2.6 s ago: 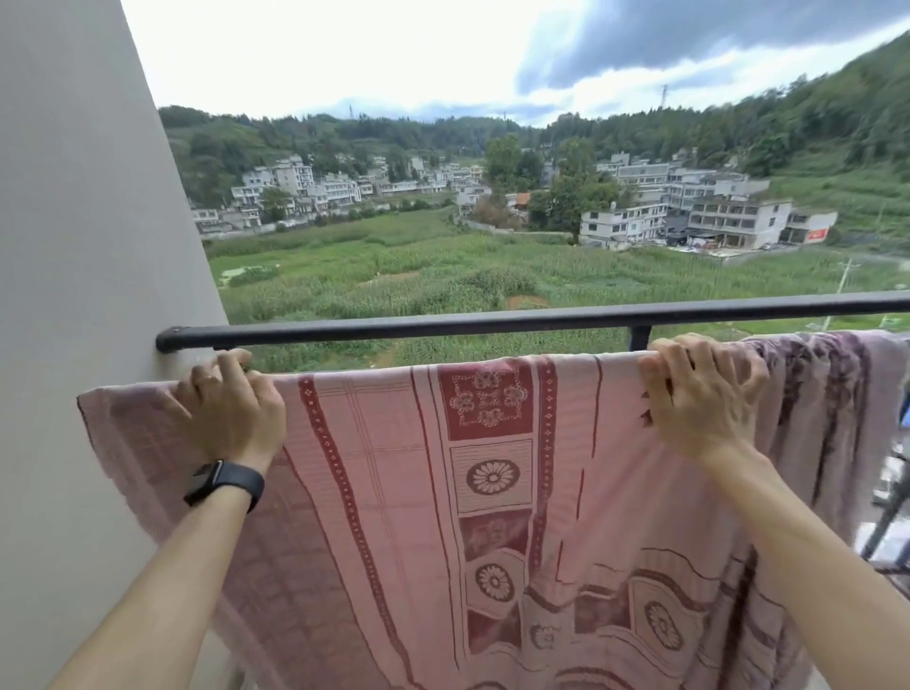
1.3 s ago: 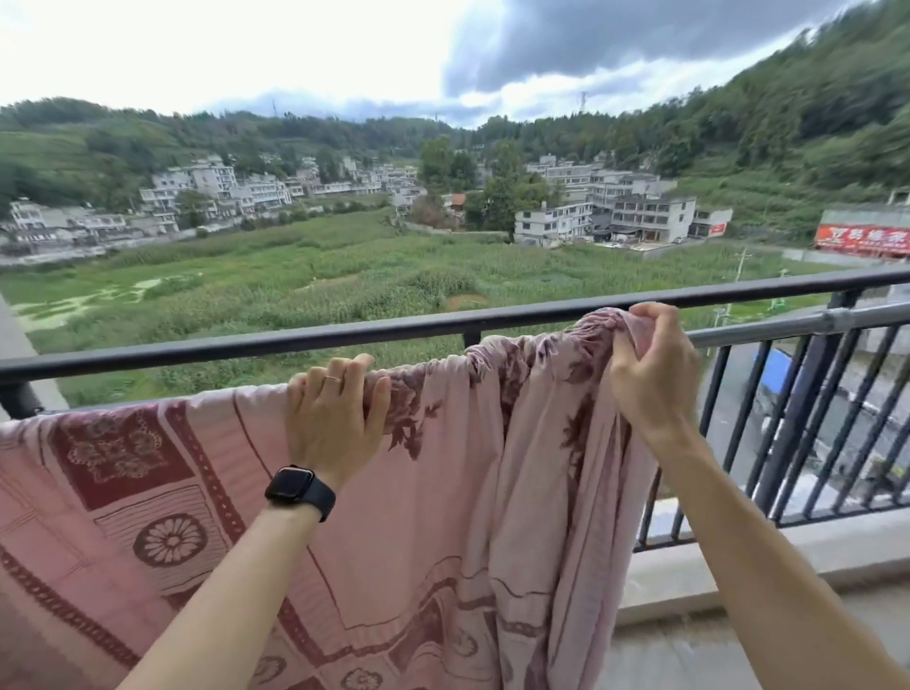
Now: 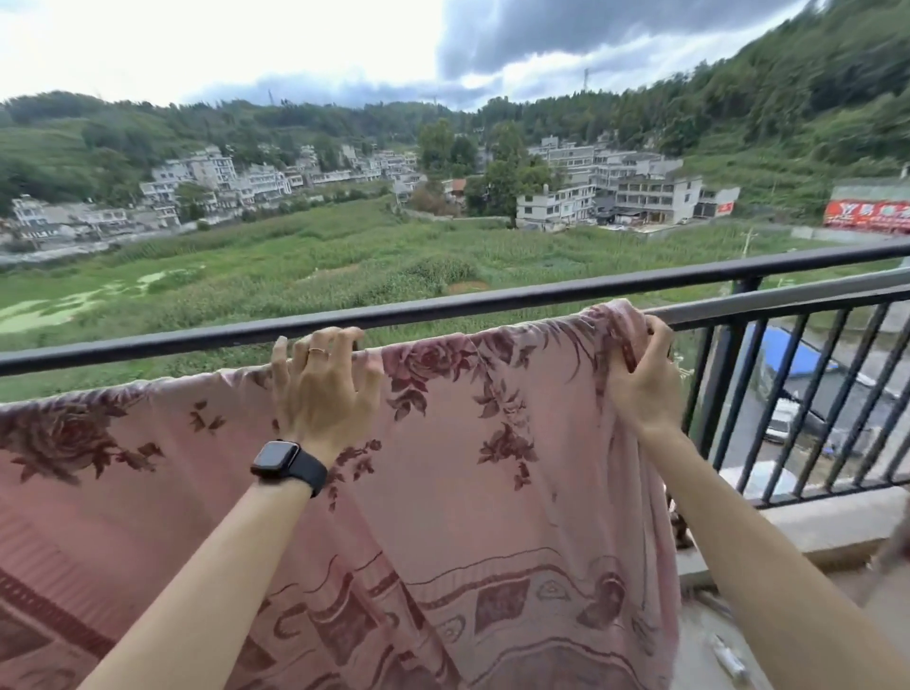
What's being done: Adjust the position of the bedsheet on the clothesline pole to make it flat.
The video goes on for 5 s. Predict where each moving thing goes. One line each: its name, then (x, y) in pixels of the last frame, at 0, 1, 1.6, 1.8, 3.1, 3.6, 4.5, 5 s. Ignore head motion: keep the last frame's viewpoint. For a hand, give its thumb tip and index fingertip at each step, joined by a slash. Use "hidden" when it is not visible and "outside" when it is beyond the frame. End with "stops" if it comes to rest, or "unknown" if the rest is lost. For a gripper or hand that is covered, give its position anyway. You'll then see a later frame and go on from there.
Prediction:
pink floral bedsheet: (370, 519) (544, 503) (551, 477) (592, 454) (807, 421) (807, 395) (864, 377) outside
left hand: (370, 358)/(357, 345) (533, 355)/(507, 341) (723, 343)/(687, 311) (700, 323)/(664, 327) (891, 295)/(852, 264) (831, 313)/(861, 270) outside outside
right hand: (612, 334)/(640, 323) (810, 276)/(804, 295) (808, 348)/(799, 357) (888, 280)/(893, 299) outside outside outside outside

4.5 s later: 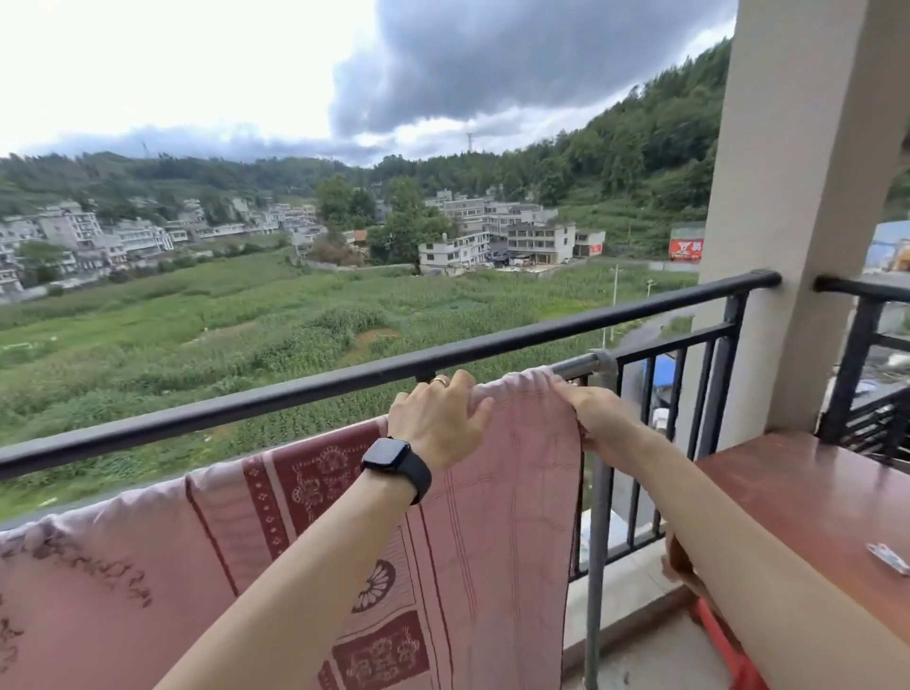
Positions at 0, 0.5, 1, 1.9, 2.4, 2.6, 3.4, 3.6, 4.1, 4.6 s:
pink floral bedsheet: (320, 569) (478, 491) (540, 495) (565, 478) (557, 463) (557, 482) (558, 498) (566, 489) (567, 482) (549, 502)
left hand: (490, 395)/(468, 385) (613, 330)/(591, 344) (626, 314)/(622, 317) (623, 340)/(620, 341) (648, 324)/(624, 338) (655, 327)/(633, 331) (651, 332)/(642, 337) (652, 334)/(644, 335) (661, 328)/(651, 328) (663, 330)/(654, 332)
right hand: (544, 373)/(536, 404) (619, 331)/(615, 338) (645, 322)/(640, 329) (654, 398)/(649, 405) (645, 423)/(628, 432) (644, 439)/(644, 446) (650, 489)/(652, 493) (641, 467)/(639, 443) (630, 481)/(630, 481) (642, 466)/(636, 472)

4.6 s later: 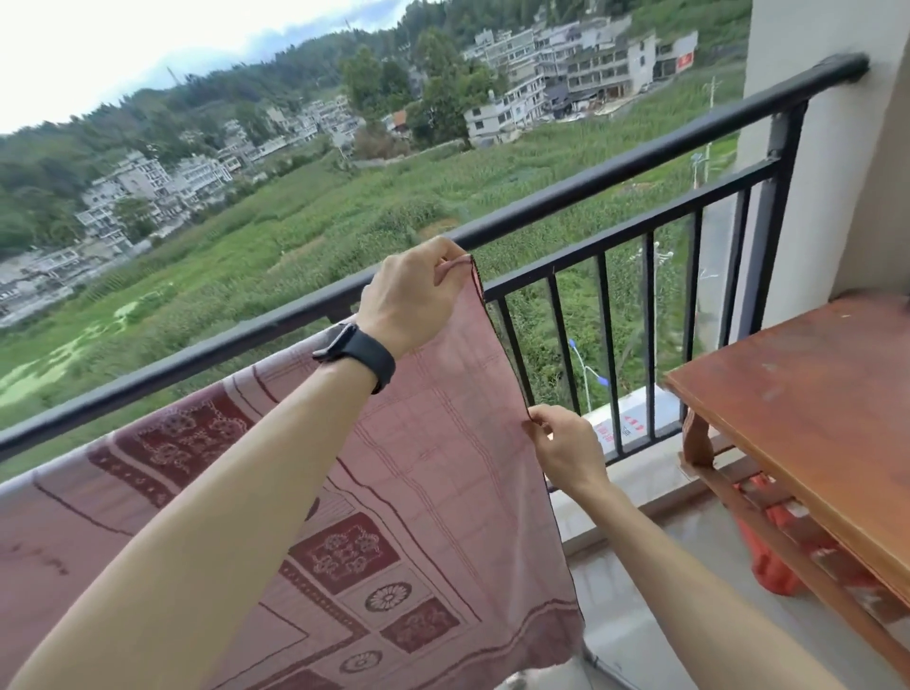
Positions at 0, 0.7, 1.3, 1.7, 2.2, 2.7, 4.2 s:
pink floral bedsheet: (327, 512) (274, 552) (219, 537) (277, 502) stops
left hand: (469, 258)/(467, 261) (459, 283)/(452, 274) (427, 284)/(422, 267) (306, 545)/(311, 505) outside outside outside
right hand: (527, 419)/(522, 426) (460, 307)/(457, 309) (462, 269)/(465, 268) (369, 517)/(358, 511) outside outside outside

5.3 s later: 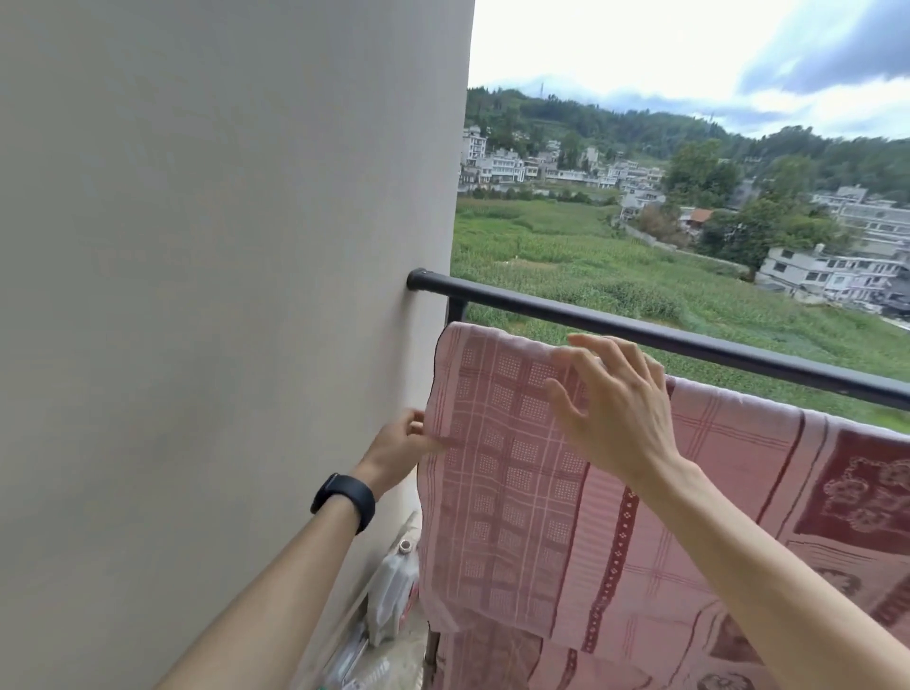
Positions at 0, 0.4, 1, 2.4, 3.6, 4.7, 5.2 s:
pink floral bedsheet: (668, 534) (670, 536) (688, 561) (634, 533) (591, 467) (623, 477) (676, 483)
left hand: (447, 438)/(442, 428) (440, 357)/(433, 365) (413, 495)/(414, 505) (429, 477)/(431, 468) (433, 541)/(429, 540) (457, 338)/(455, 341) (532, 332)/(525, 321)
right hand: (550, 380)/(557, 351) (524, 382)/(535, 336) (566, 407)/(606, 347) (435, 331)/(458, 325) (463, 299)/(482, 308) (551, 359)/(562, 347) (636, 355)/(657, 349)

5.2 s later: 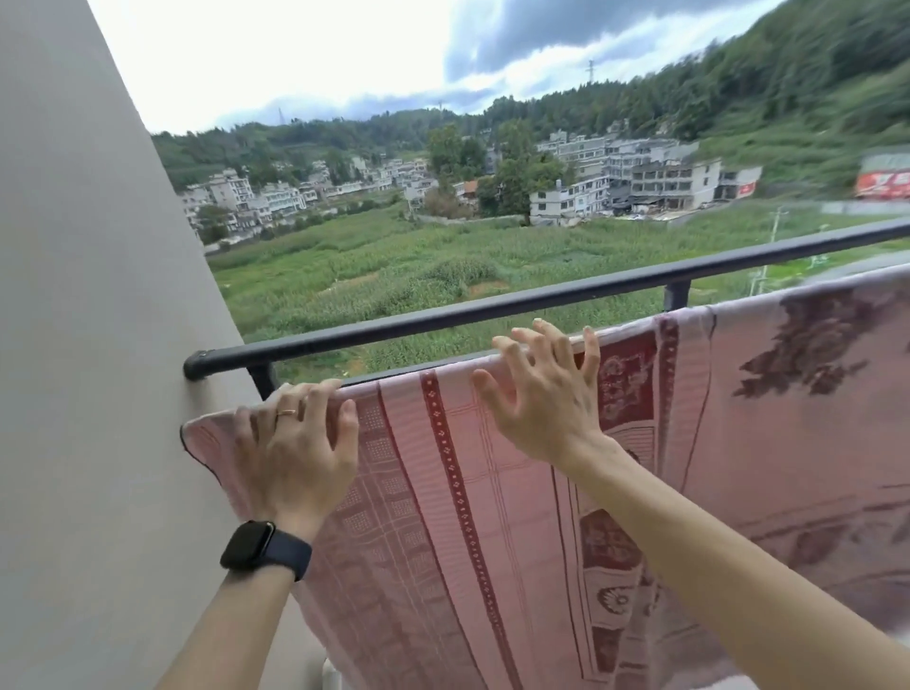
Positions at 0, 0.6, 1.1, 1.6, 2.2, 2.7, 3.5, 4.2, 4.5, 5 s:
pink floral bedsheet: (583, 491) (721, 489) (860, 477) (809, 466) (768, 478) (793, 473) outside outside outside (543, 483)
left hand: (346, 403)/(335, 388) (600, 373)/(560, 342) (591, 353)/(553, 351) (747, 491)/(662, 467) (705, 511)/(689, 512) (711, 442)/(682, 452) (757, 386)/(710, 342) (702, 403)/(686, 342) (443, 442)/(377, 421) (274, 446)/(275, 455)
right hand: (476, 371)/(494, 349) (798, 297)/(783, 282) (890, 319)/(868, 277) (872, 471)/(873, 446) (788, 460)/(784, 468) (764, 431)/(754, 437) (891, 351)/(881, 339) (862, 353)/(831, 314) (642, 386)/(603, 335) (296, 426)/(302, 376)

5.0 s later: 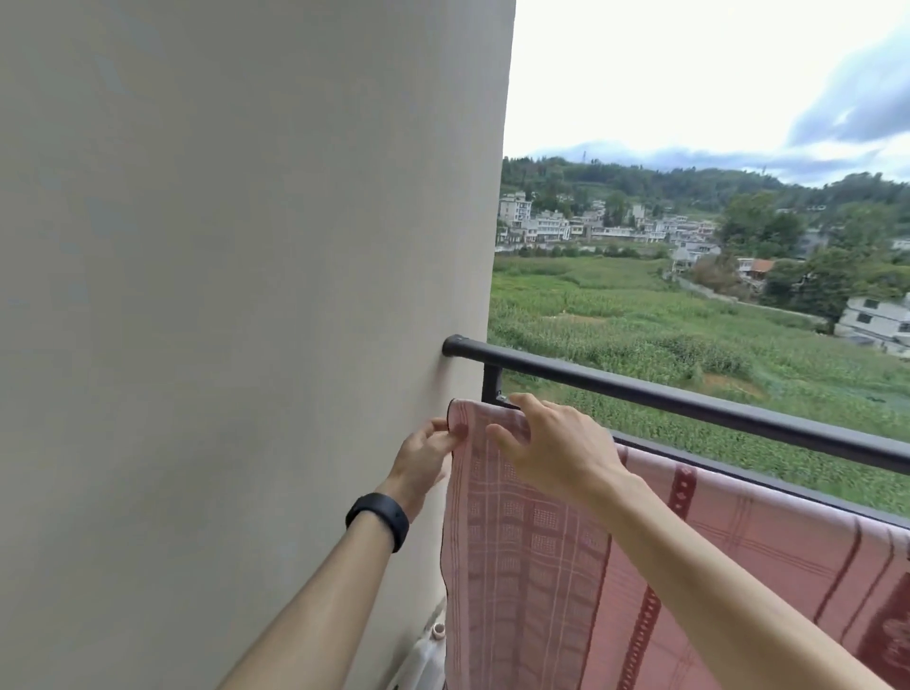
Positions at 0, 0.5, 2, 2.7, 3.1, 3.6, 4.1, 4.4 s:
pink floral bedsheet: (654, 576) (583, 555) (583, 564) (682, 629) stops
left hand: (469, 425)/(465, 430) (453, 415)/(451, 420) (432, 564)/(434, 565) (593, 580)/(589, 549) outside unknown
right hand: (491, 420)/(509, 388) (452, 394)/(476, 409) (441, 404)/(469, 411) (677, 663)/(669, 632) outside unknown

